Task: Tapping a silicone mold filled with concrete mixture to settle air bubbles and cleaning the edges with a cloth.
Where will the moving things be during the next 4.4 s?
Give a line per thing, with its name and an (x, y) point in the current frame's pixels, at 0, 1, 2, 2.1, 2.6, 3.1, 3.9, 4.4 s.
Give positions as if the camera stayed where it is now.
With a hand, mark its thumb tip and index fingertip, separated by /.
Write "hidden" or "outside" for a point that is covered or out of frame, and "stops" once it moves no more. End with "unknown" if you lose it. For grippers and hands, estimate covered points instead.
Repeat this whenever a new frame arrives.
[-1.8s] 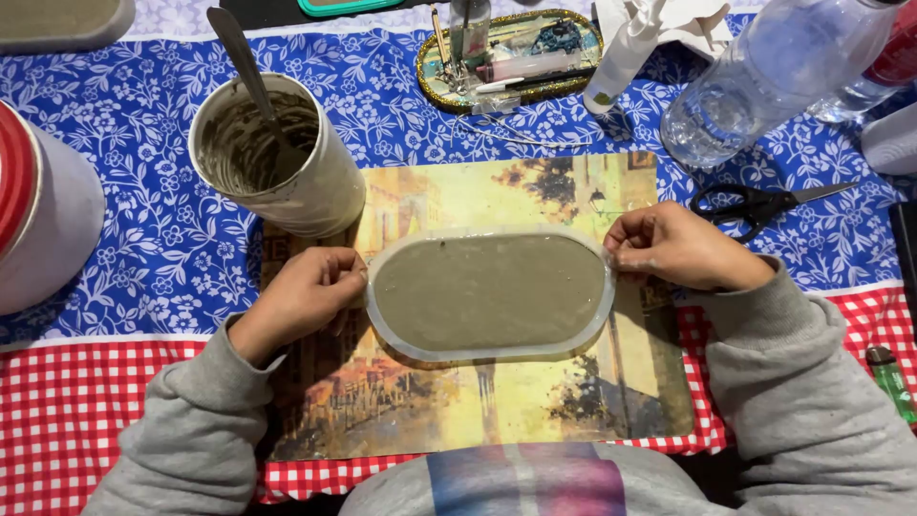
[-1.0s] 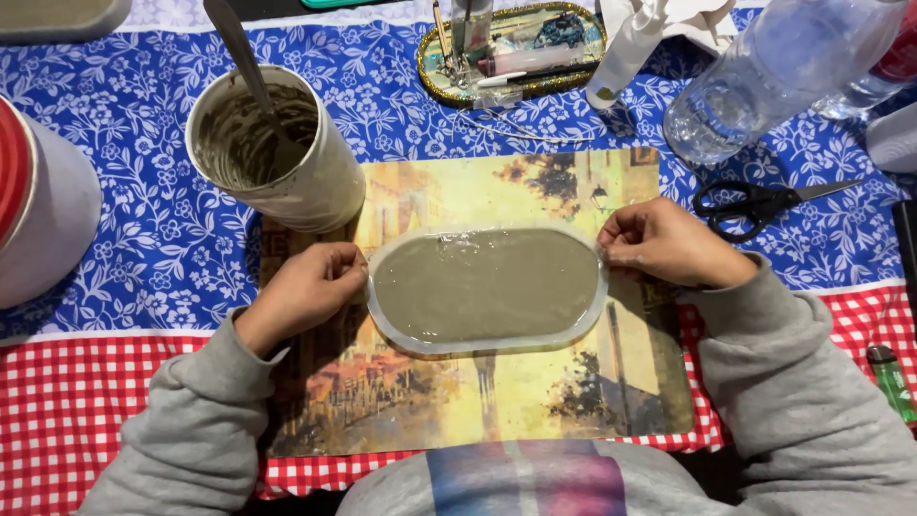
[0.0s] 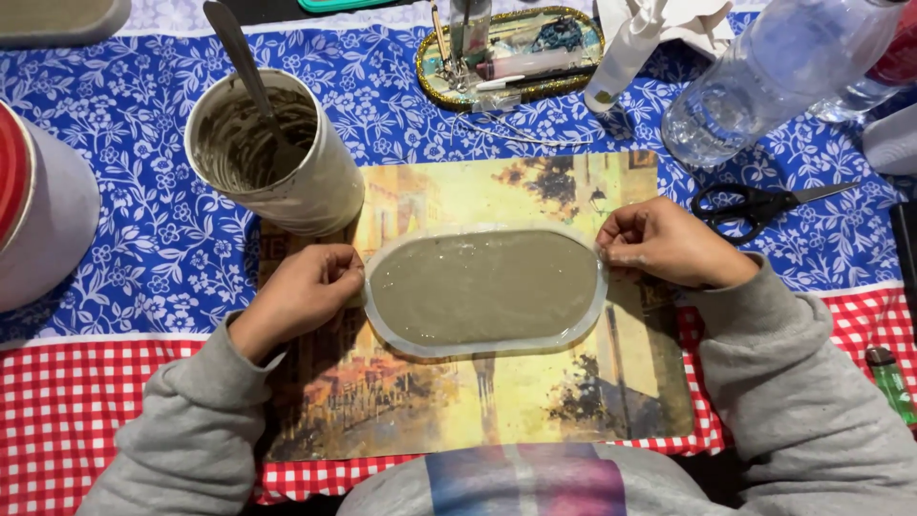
left hand: (362, 273)/(357, 286) (364, 273)/(360, 286) (367, 298)/(353, 322) (365, 296)/(354, 317) (363, 305)/(356, 329) (369, 271)/(371, 282) (366, 274)/(365, 290) (362, 272)/(362, 288)
right hand: (606, 256)/(599, 251) (601, 257)/(594, 251) (609, 284)/(607, 276) (615, 283)/(609, 279) (610, 283)/(604, 279) (597, 268)/(588, 263) (606, 254)/(599, 252) (611, 250)/(602, 247)

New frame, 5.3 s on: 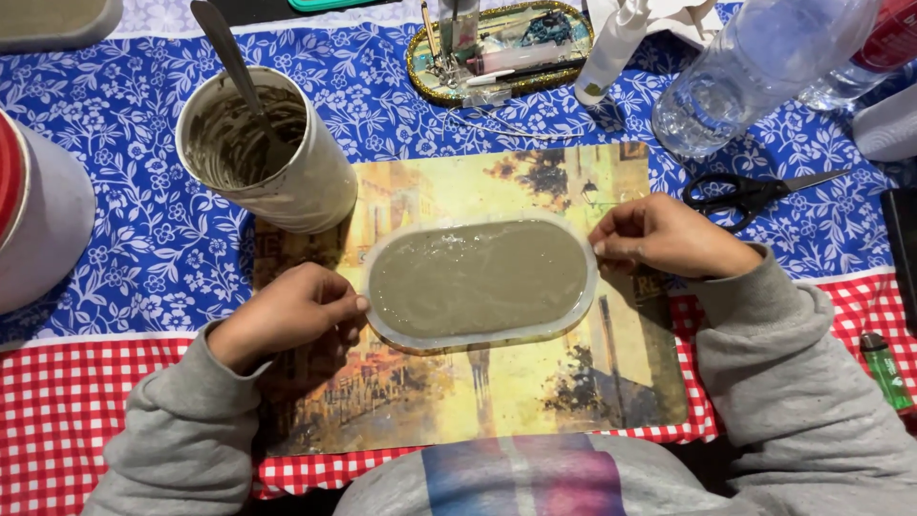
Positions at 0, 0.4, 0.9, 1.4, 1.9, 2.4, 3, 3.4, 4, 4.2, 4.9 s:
left hand: (368, 302)/(357, 328) (359, 280)/(355, 301) (378, 338)/(388, 361) (415, 308)/(432, 305) (413, 274)/(415, 285) (426, 295)/(430, 313) (419, 292)/(419, 305) (415, 290)/(417, 303) (416, 292)/(418, 305) (416, 294)/(416, 308) (408, 247)/(413, 257)
right hand: (600, 249)/(592, 248) (595, 263)/(589, 262) (549, 214)/(541, 210) (560, 252)/(558, 249) (550, 252)/(547, 257) (547, 260)/(536, 256) (551, 254)/(545, 252) (547, 251)/(544, 250) (548, 252)/(545, 253) (546, 257)/(542, 257) (529, 213)/(530, 215)

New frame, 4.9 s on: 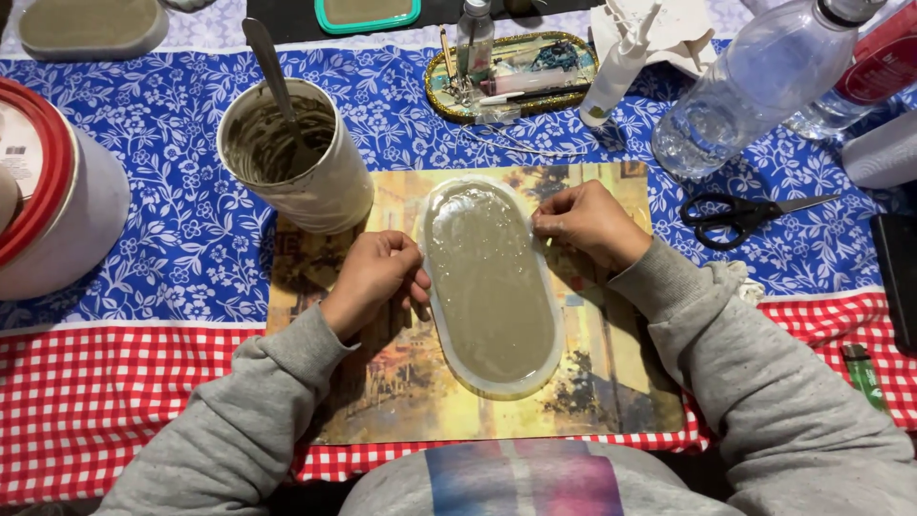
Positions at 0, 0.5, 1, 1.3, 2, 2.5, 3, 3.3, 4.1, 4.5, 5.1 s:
oval silicone mold filled with concrete: (491, 285) (489, 279) (488, 280) (489, 282) (487, 276) (486, 273) (487, 274) (487, 272) (483, 269) (482, 272) (483, 277)
left hand: (418, 251)/(422, 261) (413, 245)/(417, 255) (414, 252)/(420, 265) (431, 327)/(432, 345) (427, 307)/(431, 315) (422, 303)/(427, 313) (425, 304)/(428, 314) (421, 305)/(425, 315) (415, 258)/(420, 271) stops
right hand: (535, 223)/(536, 225) (541, 220)/(542, 219) (544, 220)/(544, 226) (570, 301)/(565, 304) (559, 306)/(552, 301) (558, 305)/(554, 296) (559, 305)/(554, 296) (559, 304)/(557, 295) (539, 244)/(540, 250) (538, 246)/(539, 254) (541, 251)/(544, 258)

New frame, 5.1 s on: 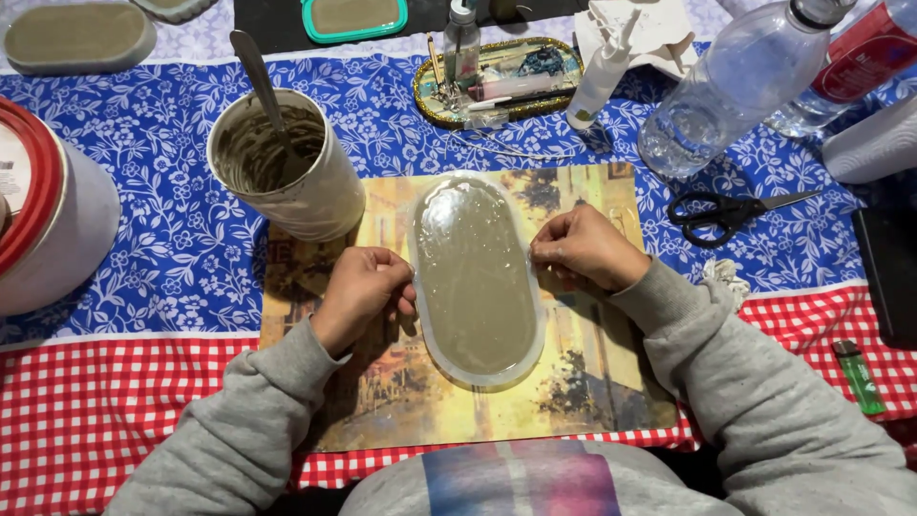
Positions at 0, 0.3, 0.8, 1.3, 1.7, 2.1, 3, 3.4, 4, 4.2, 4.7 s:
oval silicone mold filled with concrete: (476, 280) (476, 280) (477, 283) (476, 280) (475, 277) (475, 276) (477, 274) (492, 275) (481, 262) stops
left hand: (409, 269)/(413, 278) (411, 268)/(414, 278) (412, 271)/(413, 282) (405, 232)/(410, 251) (405, 234)/(412, 245) (406, 229)/(411, 241) (445, 367)/(449, 386) (424, 347)/(434, 367) (368, 258)/(376, 276) (370, 266)/(378, 281) (368, 269)/(372, 281)
right hand: (532, 252)/(536, 259) (532, 249)/(536, 258) (538, 256)/(539, 262) (522, 206)/(519, 212) (523, 203)/(522, 207) (522, 202)/(523, 206) (487, 166)/(490, 168) (542, 177)/(548, 179) (594, 243)/(589, 251) (591, 221)/(592, 228) (589, 214)/(582, 218)

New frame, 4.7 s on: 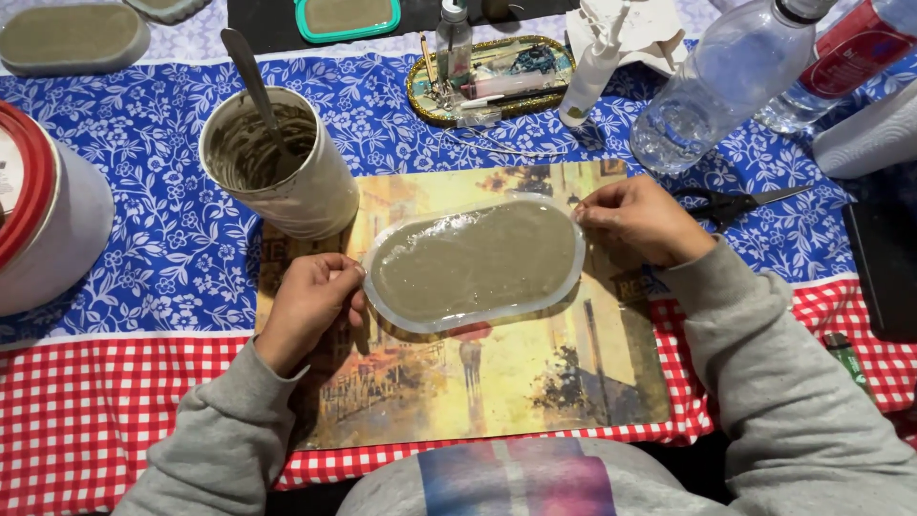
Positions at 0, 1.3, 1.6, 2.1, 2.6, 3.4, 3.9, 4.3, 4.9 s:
left hand: (360, 269)/(364, 281) (367, 313)/(379, 333) (374, 312)/(382, 326) (367, 307)/(370, 318) (367, 308)/(372, 318) (366, 312)/(372, 322) (368, 312)/(372, 322) (367, 316)/(371, 327) (386, 326)/(393, 342)
right hand: (581, 213)/(575, 217) (582, 266)/(579, 274) (580, 262)/(580, 273) (577, 275)/(582, 286) (579, 270)/(583, 279) (580, 279)/(583, 289) (579, 285)/(586, 293) (577, 288)/(583, 297) (501, 211)/(499, 208)

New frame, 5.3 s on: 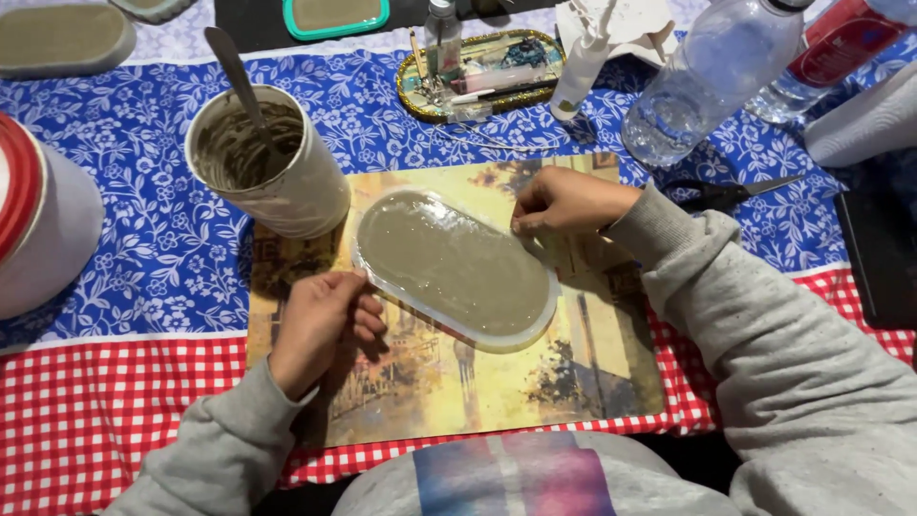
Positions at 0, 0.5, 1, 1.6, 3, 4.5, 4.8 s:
left hand: (361, 270)/(373, 287) (401, 303)/(413, 313) (419, 304)/(424, 318) (419, 305)/(426, 318) (421, 307)/(428, 321) (417, 324)/(425, 350) (416, 324)/(425, 349)
right hand: (518, 230)/(518, 227) (513, 226)/(513, 224) (513, 224)/(515, 223) (515, 220)/(519, 218) (494, 215)/(498, 213) (586, 290)/(568, 269) (603, 292)/(594, 272)

